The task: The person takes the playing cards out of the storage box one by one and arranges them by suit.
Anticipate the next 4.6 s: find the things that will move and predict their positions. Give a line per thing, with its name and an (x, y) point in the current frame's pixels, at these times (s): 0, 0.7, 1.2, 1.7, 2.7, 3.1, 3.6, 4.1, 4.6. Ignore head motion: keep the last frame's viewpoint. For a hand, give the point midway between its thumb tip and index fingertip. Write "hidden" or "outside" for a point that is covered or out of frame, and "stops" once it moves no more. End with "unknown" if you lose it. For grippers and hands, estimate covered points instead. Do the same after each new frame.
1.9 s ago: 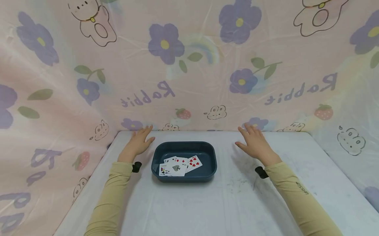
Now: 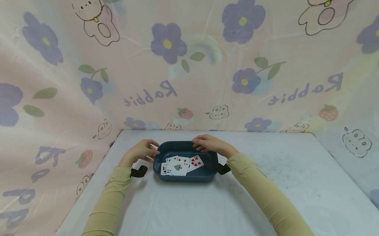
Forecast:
eight of clubs playing card: (188, 164) hidden hidden hidden (190, 149) (204, 139) (223, 129) (232, 136) (228, 146)
right hand: (194, 142) (182, 153) (178, 159) (178, 163) (196, 143) (214, 134) (233, 133) (241, 143) (236, 150)

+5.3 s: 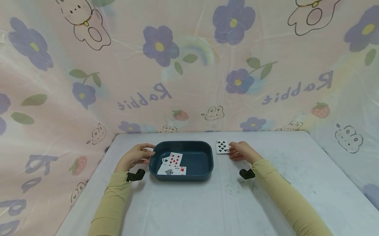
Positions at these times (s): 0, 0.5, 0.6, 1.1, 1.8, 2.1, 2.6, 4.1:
red diamonds playing card: (175, 159) (175, 159) (175, 159) (175, 159) (175, 159) (172, 162) (173, 163) (192, 140)
right hand: (232, 148) (232, 144) (229, 141) (202, 131) (177, 150) (172, 157) (173, 160) (201, 136)

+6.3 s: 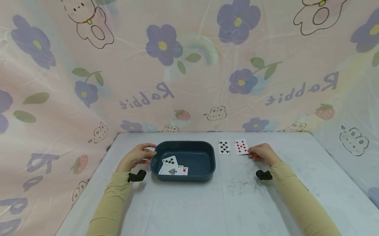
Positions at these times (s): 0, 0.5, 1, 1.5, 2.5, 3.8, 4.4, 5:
ace of spades playing card: (172, 171) (172, 171) (172, 171) (172, 171) (172, 171) (172, 171) (173, 171) (182, 156)
right hand: (250, 152) (250, 152) (251, 152) (252, 151) (200, 136) (177, 163) (181, 168) (190, 155)

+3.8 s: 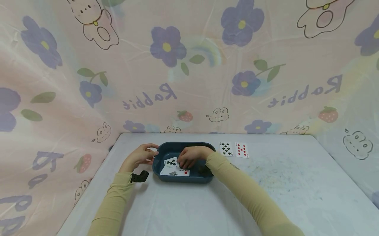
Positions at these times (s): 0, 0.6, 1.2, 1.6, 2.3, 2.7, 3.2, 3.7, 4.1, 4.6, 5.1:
ace of spades playing card: (174, 173) (175, 171) (184, 156) (187, 153) (206, 135) (227, 135) (246, 140) (258, 148) stops
right hand: (179, 163) (183, 168) (192, 155) (196, 152) (216, 140) (237, 139) (256, 146) (268, 153) stops

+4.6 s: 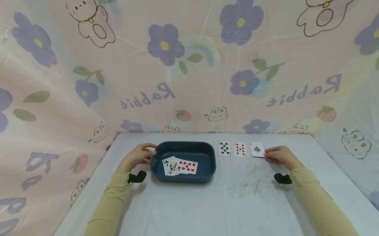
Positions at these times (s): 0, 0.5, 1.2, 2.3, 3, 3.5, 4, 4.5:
right hand: (268, 154) (267, 152) (264, 149) (193, 140) (182, 154) (181, 161) (183, 167) (186, 161)

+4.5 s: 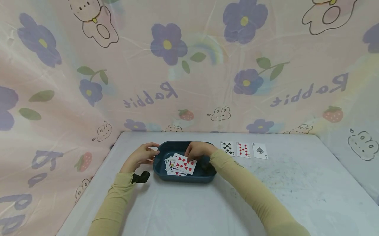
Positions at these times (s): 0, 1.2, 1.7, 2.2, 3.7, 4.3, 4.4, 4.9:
red hearts playing card: (185, 165) (197, 149) (225, 148) (250, 151) hidden (280, 152) stops
right hand: (188, 161) (202, 145) (231, 145) (257, 148) unknown

